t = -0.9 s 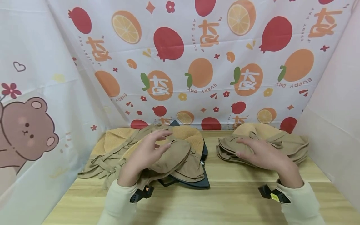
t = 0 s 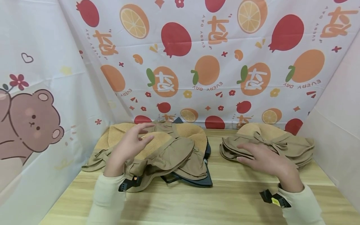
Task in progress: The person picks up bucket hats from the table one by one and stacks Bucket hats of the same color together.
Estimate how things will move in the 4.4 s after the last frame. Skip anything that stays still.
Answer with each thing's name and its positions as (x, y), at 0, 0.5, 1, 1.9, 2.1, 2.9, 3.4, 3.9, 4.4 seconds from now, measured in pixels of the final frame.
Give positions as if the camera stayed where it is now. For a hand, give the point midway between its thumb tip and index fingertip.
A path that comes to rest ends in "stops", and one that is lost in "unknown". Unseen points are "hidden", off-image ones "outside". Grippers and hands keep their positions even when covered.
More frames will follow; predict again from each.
khaki bucket hat with straw crown and bow: (157, 154) (157, 154) (156, 156) (154, 152) (157, 146) (185, 148) (198, 154) (202, 159) (204, 160)
left hand: (145, 131) (136, 136) (120, 148) (119, 149) (119, 141) (142, 139) (155, 142) (160, 145) (163, 145)
right hand: (227, 154) (227, 154) (227, 155) (225, 157) (225, 159) (224, 151) (222, 148) (219, 162) (225, 159)

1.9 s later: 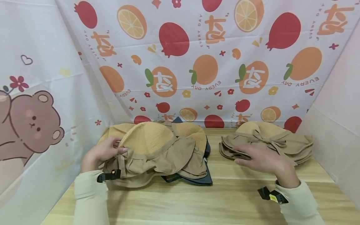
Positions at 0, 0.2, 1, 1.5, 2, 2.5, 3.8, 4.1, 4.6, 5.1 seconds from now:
khaki bucket hat with straw crown and bow: (152, 151) (154, 144) (178, 144) (191, 150) (199, 156) (200, 158) (209, 147) (210, 146) (211, 145) (213, 146)
left hand: (118, 149) (118, 141) (141, 139) (154, 141) (159, 144) (162, 144) (158, 146) stops
right hand: (224, 156) (223, 158) (223, 150) (221, 146) (218, 160) (223, 158) (233, 141) (234, 140) (238, 139) (240, 139)

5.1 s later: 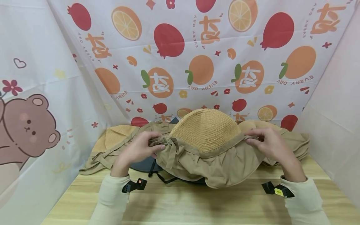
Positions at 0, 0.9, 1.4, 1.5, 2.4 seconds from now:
khaki bucket hat with straw crown and bow: (208, 146) (212, 147) (225, 142) (229, 139) (254, 125)
left hand: (156, 147) (164, 144) (176, 138) (179, 135) (204, 116)
right hand: (236, 139) (242, 139) (253, 135) (257, 133) (279, 116)

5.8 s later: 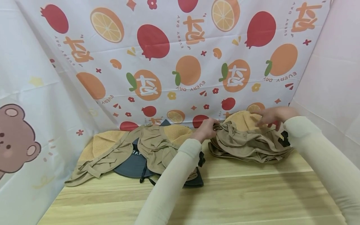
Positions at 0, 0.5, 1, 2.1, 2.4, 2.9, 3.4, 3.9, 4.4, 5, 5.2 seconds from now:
khaki bucket hat with straw crown and bow: (249, 131) (244, 132) (242, 134) (249, 130) stops
khaki bucket hat with straw crown and bow: (169, 145) (169, 145) (169, 145) (169, 145) (169, 145) (169, 145) (169, 145) (170, 149) (168, 150) (163, 150) (159, 155)
left hand: (209, 129) (210, 130) (208, 130) (177, 145) (168, 154) (162, 159) (159, 157) (158, 155) (157, 156) (152, 152) (145, 148)
right hand: (245, 120) (237, 132) (238, 134) (210, 132) (198, 141) (187, 158) (182, 157) (181, 154) (179, 153) (176, 154) (176, 157)

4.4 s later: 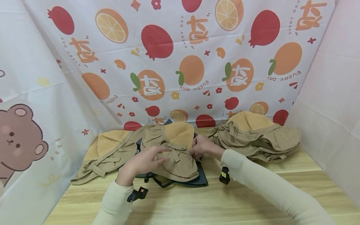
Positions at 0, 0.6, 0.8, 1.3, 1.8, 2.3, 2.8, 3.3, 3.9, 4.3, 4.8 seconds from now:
khaki bucket hat with straw crown and bow: (174, 148) (171, 147) (168, 151) (166, 157) (167, 152) (168, 146) (170, 146) (178, 142) (187, 147) (186, 143) (193, 140)
left hand: (161, 155) (156, 151) (150, 147) (134, 133) (127, 146) (127, 149) (130, 145) (135, 141) (142, 144) (146, 144) (154, 140)
right hand: (183, 152) (180, 154) (180, 156) (186, 154) (194, 145) (195, 139) (201, 150) (209, 140) (223, 139) (227, 136) (235, 133)

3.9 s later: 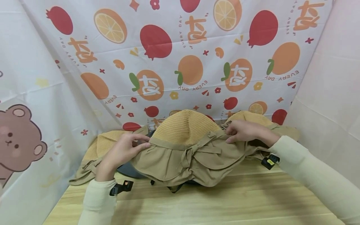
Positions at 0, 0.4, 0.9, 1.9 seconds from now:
khaki bucket hat with straw crown and bow: (188, 147) (192, 145) (199, 143) (220, 127)
left hand: (141, 145) (145, 144) (153, 141) (174, 120)
right hand: (223, 139) (227, 136) (234, 133) (243, 112)

